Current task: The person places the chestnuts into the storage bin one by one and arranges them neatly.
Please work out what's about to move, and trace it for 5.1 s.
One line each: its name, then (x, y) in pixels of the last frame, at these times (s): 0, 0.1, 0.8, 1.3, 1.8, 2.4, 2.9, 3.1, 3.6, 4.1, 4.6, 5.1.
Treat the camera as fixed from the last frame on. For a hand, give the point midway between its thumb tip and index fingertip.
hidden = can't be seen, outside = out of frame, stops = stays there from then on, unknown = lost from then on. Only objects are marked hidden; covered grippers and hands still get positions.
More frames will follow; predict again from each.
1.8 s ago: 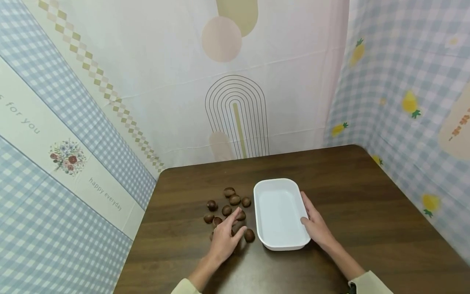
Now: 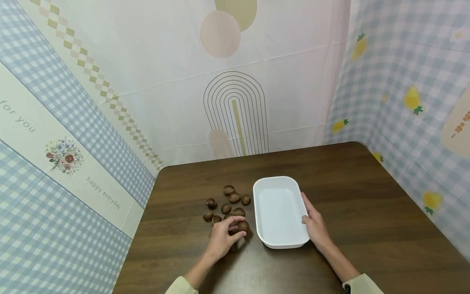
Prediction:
brown chestnut: (243, 226) (243, 223) (260, 206) (280, 206) (296, 220) (300, 229) (300, 235) stops
left hand: (247, 226) (246, 222) (264, 205) (284, 204) (299, 219) (302, 230) (303, 233) (302, 233) (295, 220) (270, 199) (242, 196) (242, 207)

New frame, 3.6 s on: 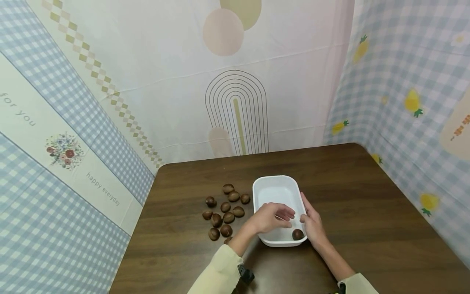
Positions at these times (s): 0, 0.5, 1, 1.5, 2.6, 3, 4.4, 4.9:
brown chestnut: (239, 212) (239, 212) (239, 212) (239, 212) (240, 213) (239, 202) (277, 196) (289, 212)
left hand: (294, 219) (269, 198) (241, 195) (242, 205) (243, 210) (243, 200) (281, 193) (294, 210)

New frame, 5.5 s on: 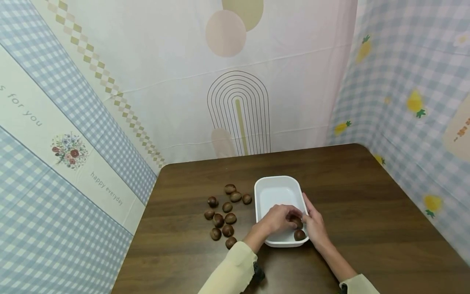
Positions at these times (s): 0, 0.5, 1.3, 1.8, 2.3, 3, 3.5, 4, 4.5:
left hand: (301, 220) (300, 217) (275, 194) (246, 179) (234, 181) (232, 183) (234, 185) (235, 186) (234, 182)

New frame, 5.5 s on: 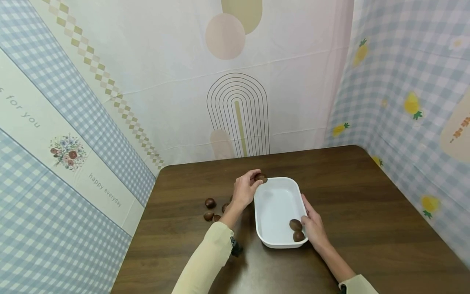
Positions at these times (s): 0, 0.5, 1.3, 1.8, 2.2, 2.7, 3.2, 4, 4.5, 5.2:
brown chestnut: (261, 178) (279, 189) (293, 209) (294, 213) stops
left hand: (263, 175) (282, 186) (295, 205) (297, 209) (293, 201) (283, 191) (258, 179) (236, 188) (238, 195) (239, 197)

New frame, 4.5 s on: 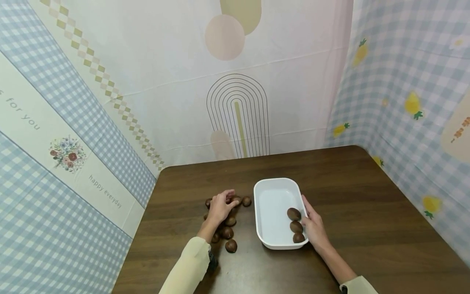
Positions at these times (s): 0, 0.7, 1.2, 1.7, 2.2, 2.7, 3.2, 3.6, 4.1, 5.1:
brown chestnut: (236, 200) (236, 201) (236, 200) (234, 193) (234, 186) (243, 182) (254, 180) (264, 182) (272, 186) (284, 195)
left hand: (238, 195) (239, 197) (238, 197) (237, 190) (237, 183) (247, 178) (258, 177) (267, 180) (275, 183) (288, 192)

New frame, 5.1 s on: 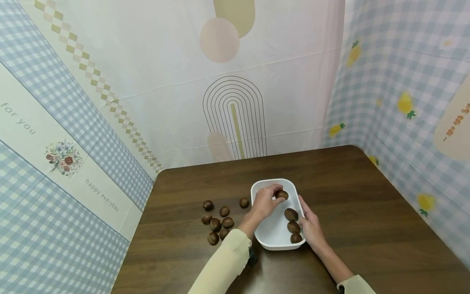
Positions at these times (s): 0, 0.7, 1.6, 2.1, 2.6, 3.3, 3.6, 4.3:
brown chestnut: (281, 195) (288, 202) stops
left hand: (286, 192) (290, 198) (280, 188) (257, 179) (234, 180) (208, 195) (208, 198) (210, 201)

